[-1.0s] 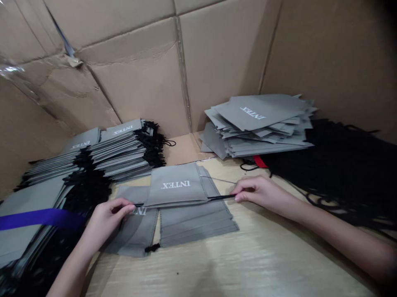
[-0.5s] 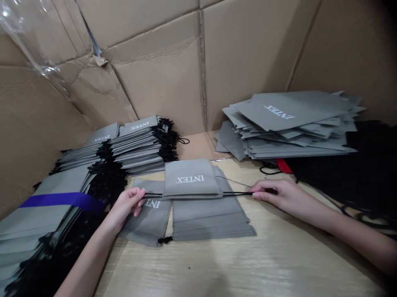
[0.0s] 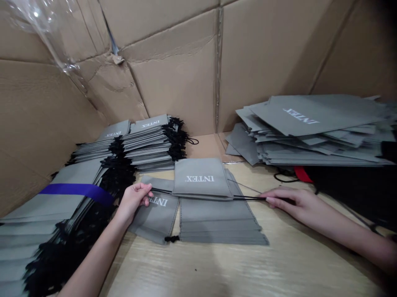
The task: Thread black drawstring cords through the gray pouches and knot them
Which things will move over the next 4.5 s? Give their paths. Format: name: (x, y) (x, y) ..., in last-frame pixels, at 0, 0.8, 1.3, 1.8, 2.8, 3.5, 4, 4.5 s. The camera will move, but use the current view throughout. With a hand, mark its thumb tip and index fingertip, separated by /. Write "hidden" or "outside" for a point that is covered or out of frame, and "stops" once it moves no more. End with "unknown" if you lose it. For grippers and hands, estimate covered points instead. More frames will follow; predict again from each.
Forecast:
gray INTEX pouch: (201, 179) (199, 179) (201, 181) (200, 179) (197, 183) (194, 187) (185, 198) (201, 222)
black drawstring cord: (244, 198) (240, 198) (245, 200) (243, 199) (234, 210) (241, 209) (235, 212) (221, 197)
left hand: (154, 185)/(149, 192) (148, 182)/(142, 189) (157, 195)/(153, 190) (152, 193)/(147, 191) (147, 188)/(147, 183) (216, 210)/(227, 209) (221, 214)/(222, 221) (222, 200)/(230, 205)

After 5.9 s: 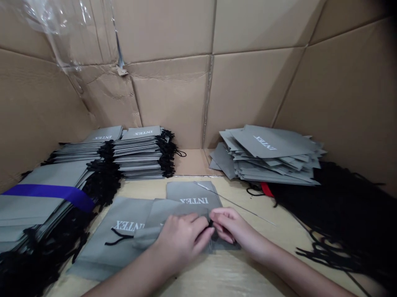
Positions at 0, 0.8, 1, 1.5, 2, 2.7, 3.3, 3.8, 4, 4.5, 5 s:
gray INTEX pouch: (158, 224) (161, 225) (160, 224) (181, 241) (186, 258) (187, 251) (188, 248) (188, 247) (189, 248) stops
black drawstring cord: (210, 223) (206, 212) (206, 211) (213, 221) (210, 229) (203, 221) (203, 223) (206, 225) (207, 226) (210, 229) (209, 230)
left hand: (208, 229)/(204, 233) (206, 214)/(204, 231) (207, 214)/(205, 231) (215, 220)/(213, 226) (212, 235)/(208, 216) (210, 224)/(203, 215) (203, 223)/(198, 214) (206, 226)/(208, 223) (206, 226)/(209, 226) (206, 229)/(210, 228) (210, 232)/(208, 231)
right hand: (207, 214)/(220, 230) (201, 232)/(201, 213) (203, 231)/(204, 214) (218, 223)/(214, 229) (213, 231)/(208, 236) (208, 220)/(209, 218) (204, 218)/(205, 222) (208, 216)/(208, 225) (208, 216)/(209, 227) (213, 229)/(217, 230) (207, 219)/(209, 230)

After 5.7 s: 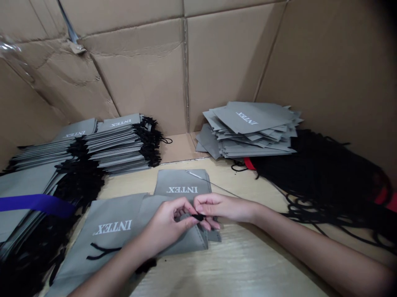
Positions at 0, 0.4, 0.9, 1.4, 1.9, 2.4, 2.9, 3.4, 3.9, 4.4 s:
gray INTEX pouch: (179, 238) (180, 235) (181, 239) (180, 241) (180, 237) (177, 238) (175, 238) (175, 239) (178, 237) (170, 226)
black drawstring cord: (198, 217) (197, 213) (199, 218) (200, 219) (195, 214) (195, 213) (194, 211) (195, 214) (196, 203) (197, 203)
left hand: (199, 220)/(195, 218) (198, 216)/(194, 214) (199, 221)/(195, 219) (199, 223)/(197, 222) (197, 217)/(191, 217) (197, 216)/(191, 216) (195, 215)/(190, 214) (196, 216)/(193, 215) (194, 208)/(191, 218) (186, 212)/(196, 213)
right hand: (196, 208)/(202, 216) (195, 196)/(198, 209) (194, 211)/(206, 223) (198, 209)/(210, 227) (193, 209)/(205, 223) (195, 205)/(200, 218) (194, 206)/(199, 215) (191, 205)/(205, 220) (195, 191)/(205, 206) (199, 189)/(205, 198)

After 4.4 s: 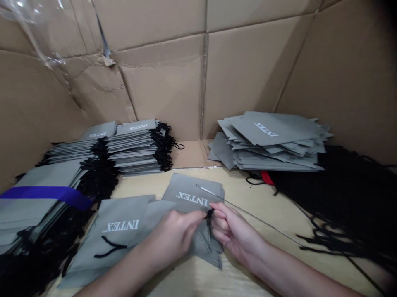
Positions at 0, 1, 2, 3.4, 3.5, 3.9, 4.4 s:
gray INTEX pouch: (180, 235) (169, 224) (164, 222) (179, 240) (177, 239) (177, 244) (179, 245)
black drawstring cord: (209, 214) (207, 216) (209, 219) (203, 225) (202, 214) (204, 220) (204, 222)
left hand: (197, 222)/(207, 224) (194, 220)/(195, 225) (189, 227)/(197, 228) (199, 219)/(191, 236) (196, 214)/(191, 230) (203, 217)/(196, 231) (202, 218)/(191, 235)
right hand: (212, 200)/(217, 210) (213, 195)/(207, 215) (208, 208)/(226, 220) (207, 221)/(215, 234) (209, 209)/(217, 230) (209, 204)/(208, 225) (207, 215)/(221, 226)

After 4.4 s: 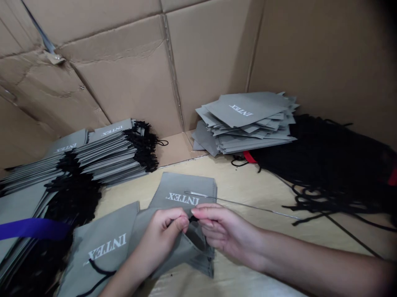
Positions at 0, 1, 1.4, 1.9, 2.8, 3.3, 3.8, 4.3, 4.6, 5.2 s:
gray INTEX pouch: (169, 251) (164, 246) (168, 246) (166, 245) (184, 253) (99, 280) (103, 261) (136, 260) (152, 255) (176, 240)
black drawstring cord: (193, 219) (194, 218) (197, 214) (195, 211) (146, 239) (51, 191) (181, 211) (186, 204) (191, 202) (198, 195)
left hand: (190, 215)/(182, 235) (193, 218)/(187, 237) (193, 220)/(184, 240) (190, 214)/(194, 219) (130, 228)/(146, 270) (62, 174)/(84, 216) (83, 190)/(92, 201) (114, 182)/(110, 197) (182, 208)/(183, 195) (191, 201)/(187, 214)
right hand: (193, 211)/(210, 218) (194, 216)/(210, 230) (199, 202)/(215, 218) (204, 185)/(213, 200) (199, 198)/(196, 209) (188, 262)/(188, 278) (191, 214)/(195, 226) (199, 201)/(193, 209) (204, 203)/(189, 201) (207, 179)/(202, 177)

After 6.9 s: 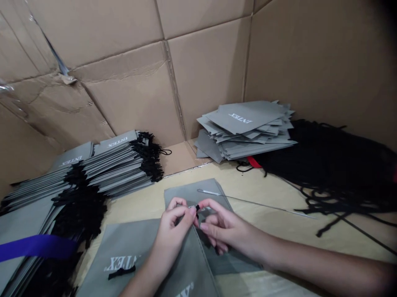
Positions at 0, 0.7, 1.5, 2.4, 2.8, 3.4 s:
gray INTEX pouch: (186, 272) outside outside outside outside outside
black drawstring cord: (197, 210) (200, 215) (197, 226) (189, 256) (192, 226) (190, 220)
left hand: (196, 207)/(196, 227) (202, 215)/(204, 225) (200, 222)/(196, 219) (209, 264)/(203, 234) (200, 230)/(187, 211) (197, 226)/(185, 208)
right hand: (200, 226)/(197, 215) (205, 219)/(202, 221) (199, 220)/(199, 221) (199, 261)/(197, 267) (199, 217)/(197, 213) (195, 225)/(194, 222)

